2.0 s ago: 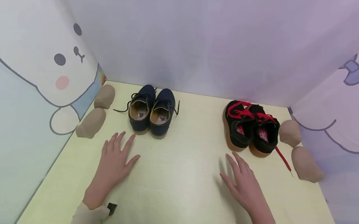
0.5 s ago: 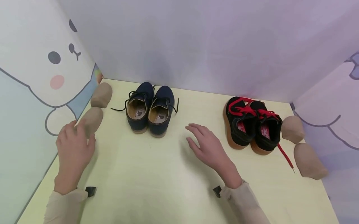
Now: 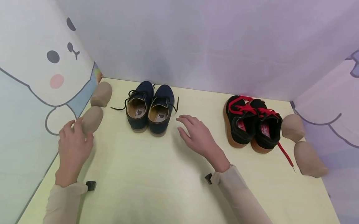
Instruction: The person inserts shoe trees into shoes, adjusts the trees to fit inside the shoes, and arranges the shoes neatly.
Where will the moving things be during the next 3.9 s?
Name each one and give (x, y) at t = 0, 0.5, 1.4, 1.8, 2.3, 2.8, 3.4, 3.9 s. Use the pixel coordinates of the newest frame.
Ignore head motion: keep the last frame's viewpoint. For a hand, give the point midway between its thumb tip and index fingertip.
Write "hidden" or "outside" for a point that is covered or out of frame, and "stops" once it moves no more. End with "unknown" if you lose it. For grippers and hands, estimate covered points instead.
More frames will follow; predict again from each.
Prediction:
left hand: (80, 127) (80, 125) (79, 125) (82, 118) (84, 108) (90, 99) (92, 94) (97, 96)
right hand: (177, 125) (173, 121) (157, 113) (152, 110) (148, 102) (145, 97) (137, 98) (137, 97)

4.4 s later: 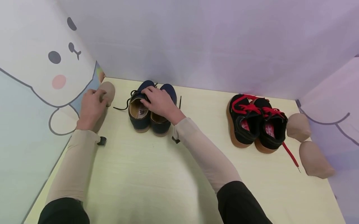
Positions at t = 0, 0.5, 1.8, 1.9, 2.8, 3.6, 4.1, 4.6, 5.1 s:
beige cardboard shoe tree: (107, 93) (109, 91) (114, 106) (115, 107) (130, 113) (137, 112) (140, 109) stops
left hand: (102, 95) (104, 94) (102, 106) (103, 108) (119, 109) (130, 107) (135, 107) (138, 106) (138, 103)

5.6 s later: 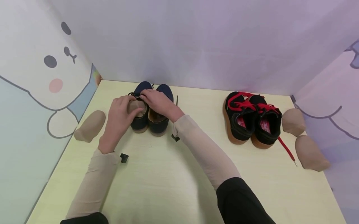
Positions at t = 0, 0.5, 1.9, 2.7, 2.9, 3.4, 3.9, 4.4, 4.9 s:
left hand: (136, 105) (135, 106) (136, 109) (136, 100) (137, 100) (136, 100) stops

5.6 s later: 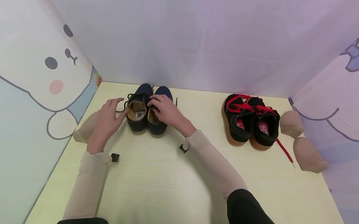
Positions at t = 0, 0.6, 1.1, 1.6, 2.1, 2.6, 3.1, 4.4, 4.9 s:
beige cardboard shoe tree: (85, 129) (85, 129) (85, 129) (93, 125) (93, 125) (95, 125) (97, 121) (135, 122) (142, 122)
left hand: (121, 105) (99, 118) (82, 127) (83, 132) (84, 132) (84, 132) (86, 130) (125, 129) (135, 130)
right hand: (149, 107) (157, 107) (159, 107) stops

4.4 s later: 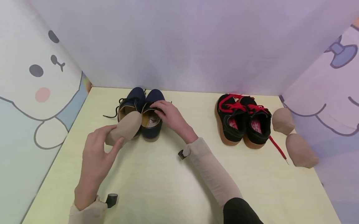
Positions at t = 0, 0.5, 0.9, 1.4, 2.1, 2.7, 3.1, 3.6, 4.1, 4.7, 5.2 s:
beige cardboard shoe tree: (125, 128) (132, 127) (139, 127) (141, 126) (145, 125) (146, 124) (147, 124) (147, 123) (149, 122) stops
left hand: (116, 134) (127, 135) (135, 132) (140, 130) (145, 129) (148, 128) (149, 128) (150, 125) (150, 122) (153, 120) (153, 119)

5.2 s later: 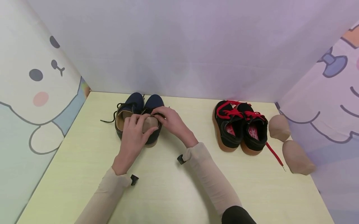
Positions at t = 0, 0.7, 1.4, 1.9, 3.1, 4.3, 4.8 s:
left hand: (152, 124) (150, 122) (148, 124) (145, 122) stops

